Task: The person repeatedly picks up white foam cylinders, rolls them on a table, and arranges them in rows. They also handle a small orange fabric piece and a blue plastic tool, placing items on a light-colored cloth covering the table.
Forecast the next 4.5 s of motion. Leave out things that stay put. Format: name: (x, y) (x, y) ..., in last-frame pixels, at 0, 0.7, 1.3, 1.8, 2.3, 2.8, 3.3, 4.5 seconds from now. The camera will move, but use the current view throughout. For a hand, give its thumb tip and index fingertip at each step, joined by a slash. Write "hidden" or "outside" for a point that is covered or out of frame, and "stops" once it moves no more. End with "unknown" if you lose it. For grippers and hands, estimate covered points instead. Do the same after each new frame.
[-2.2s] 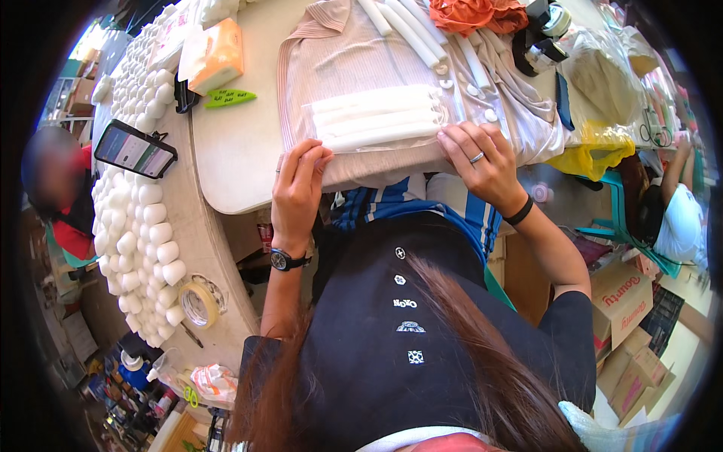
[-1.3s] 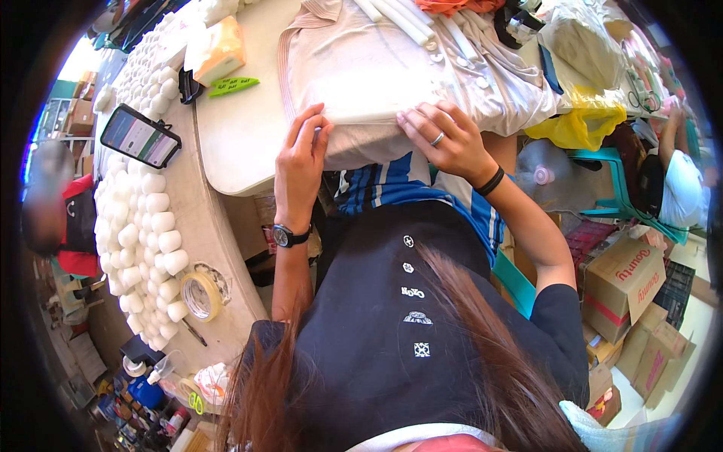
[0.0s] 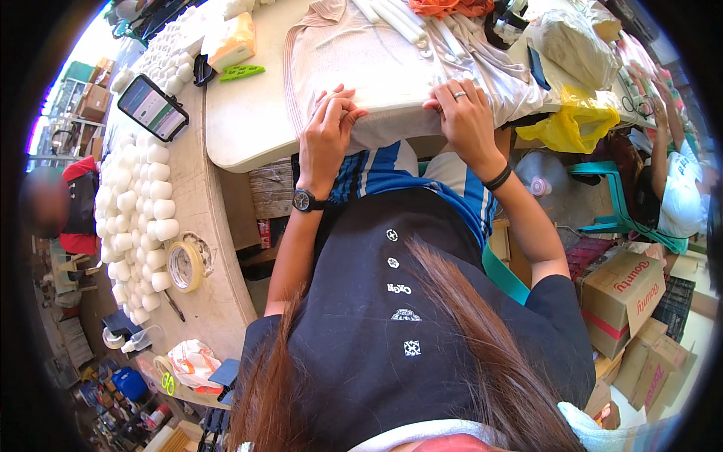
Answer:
plastic-wrapped pack of white cylinders: (384, 90) (363, 87) (352, 87) (351, 89) (373, 91) (372, 85) (384, 71) (385, 78)
left hand: (363, 109)/(351, 107) (362, 106)/(349, 105) (339, 120)/(322, 118) (329, 108)/(309, 114) (369, 91)/(360, 66) (363, 84)/(358, 62) stops
right hand: (428, 101)/(436, 97) (387, 95)/(381, 68) (386, 94)/(380, 69) (386, 92)/(380, 69) (385, 92)/(380, 68) (383, 85)/(378, 62) (519, 9)/(523, 24) (512, 33)/(513, 38)

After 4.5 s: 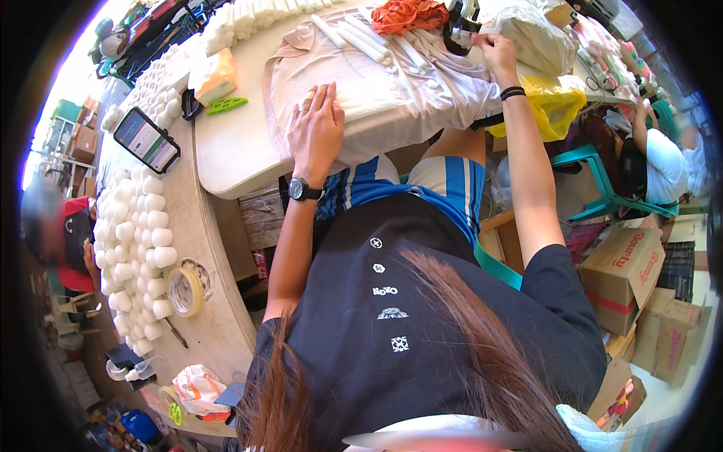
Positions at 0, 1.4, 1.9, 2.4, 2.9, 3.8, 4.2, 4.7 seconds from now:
plastic-wrapped pack of white cylinders: (357, 97) (349, 96) (351, 97) (343, 101) stops
right hand: (470, 38)/(472, 43) (395, 82)/(378, 72) (389, 107)/(359, 75) (389, 113)/(377, 97) (395, 109)/(382, 98) (457, 42)/(456, 36) (463, 8)/(469, 21) (461, 28)/(459, 37)

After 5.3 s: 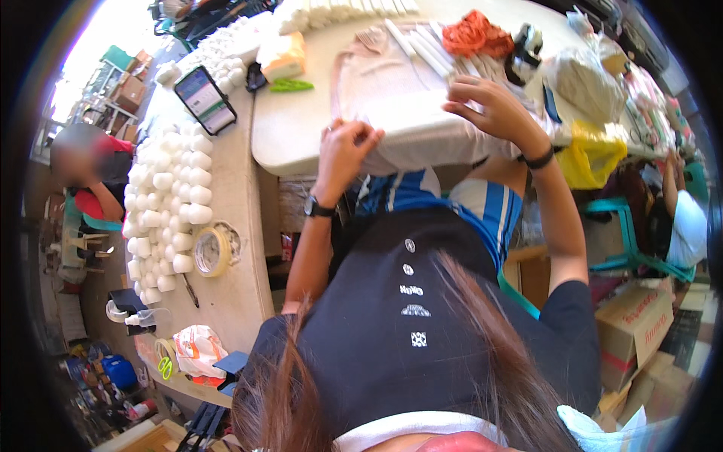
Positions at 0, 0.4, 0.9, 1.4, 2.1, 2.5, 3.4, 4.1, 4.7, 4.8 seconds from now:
plastic-wrapped pack of white cylinders: (402, 113) (392, 119) (394, 109) (390, 114) (391, 113) (403, 110) (415, 103) stops
left hand: (382, 134)/(371, 142) (383, 132)/(370, 139) (382, 133)/(371, 139) (382, 133)/(370, 139) (379, 132)/(367, 139) (369, 126)/(358, 127) (416, 119)/(400, 93) stops
right hand: (451, 110)/(461, 103) (400, 138)/(418, 121) (408, 117)/(421, 97) (399, 136)/(406, 115) (394, 134)/(413, 115) (441, 130)/(445, 115) (537, 59)/(534, 65) (529, 54)/(530, 66) (496, 81)/(498, 78) (460, 113)/(463, 104)

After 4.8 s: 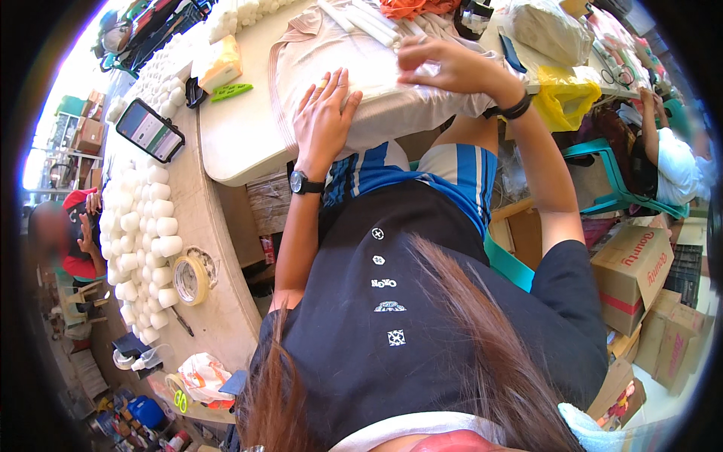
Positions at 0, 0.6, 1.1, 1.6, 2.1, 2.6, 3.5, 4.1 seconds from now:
plastic-wrapped pack of white cylinders: (361, 78) (362, 79) (362, 78) (341, 93) (345, 89) (347, 44) (356, 59) (377, 52)
left hand: (360, 94)/(345, 71) (359, 93)/(346, 71) (359, 93)/(347, 71) (264, 95)/(276, 79) (299, 114)/(269, 106) (333, 38)/(329, 30) (343, 44)/(321, 29) (363, 41)/(322, 27)
right hand: (409, 79)/(412, 69) (367, 103)/(367, 63) (371, 90)/(371, 64) (341, 91)/(341, 73) (336, 73)/(332, 59) (348, 21)/(339, 13) (374, 31)/(382, 3) (411, 13)/outside

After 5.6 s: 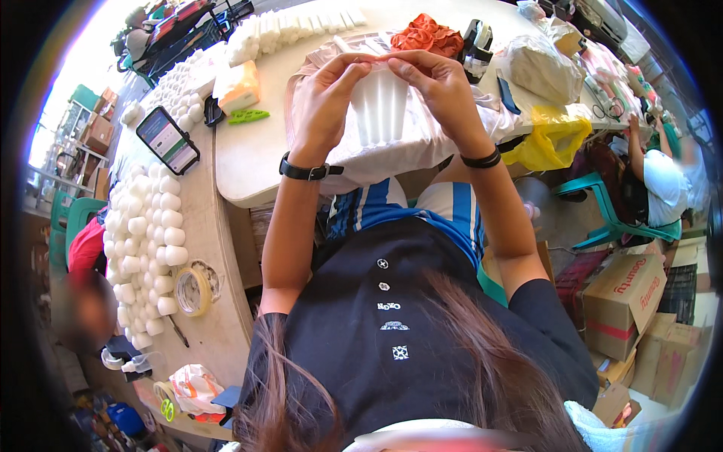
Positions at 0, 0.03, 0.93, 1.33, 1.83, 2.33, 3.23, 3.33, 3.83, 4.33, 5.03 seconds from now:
left hand: (361, 65)/(370, 60) (362, 66)/(372, 60) (388, 86)/(385, 76) (269, 74)/(233, 63) (178, 115)/(145, 140) (190, 96)/(132, 132) (350, 74)/(376, 61) (351, 73)/(374, 63) (342, 68)/(363, 60) (357, 76)/(367, 60) (367, 86)/(335, 58)
right hand: (394, 67)/(387, 62) (394, 68)/(387, 63) (388, 100)/(397, 74) (387, 81)/(398, 77) (383, 87)/(392, 79) (375, 86)/(386, 78) stops

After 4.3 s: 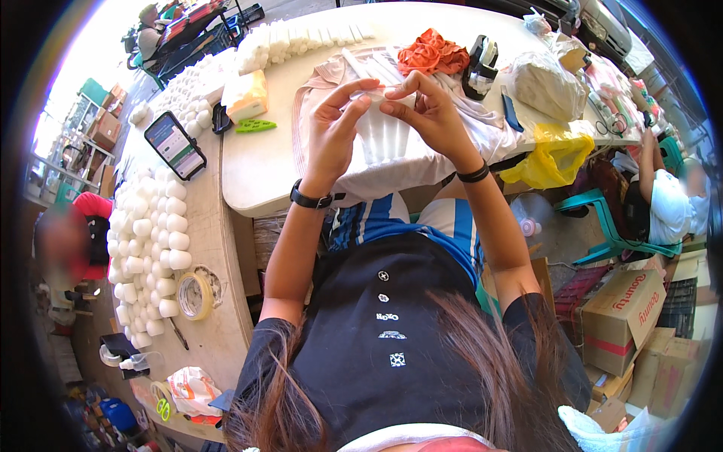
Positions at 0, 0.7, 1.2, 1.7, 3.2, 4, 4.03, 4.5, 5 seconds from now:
plastic-wrapped pack of white cylinders: (383, 128) (382, 126) (382, 126) (383, 127) (387, 130) (408, 133) (409, 133) (402, 122) (407, 126)
left hand: (364, 98)/(374, 81) (372, 108)/(342, 79) (369, 107)/(363, 93) (360, 99)/(361, 99) (386, 113)/(379, 108) (407, 134)/(404, 128) (407, 134)/(404, 128) (397, 120)/(393, 118) (400, 124)/(398, 119)
right hand: (381, 110)/(396, 103) (382, 108)/(397, 102) (384, 109)/(395, 102) (383, 116)/(399, 108) (400, 119)/(403, 111) (420, 60)/(419, 59) (420, 59)/(420, 60) (454, 42)/(462, 40) (487, 51)/(484, 55)

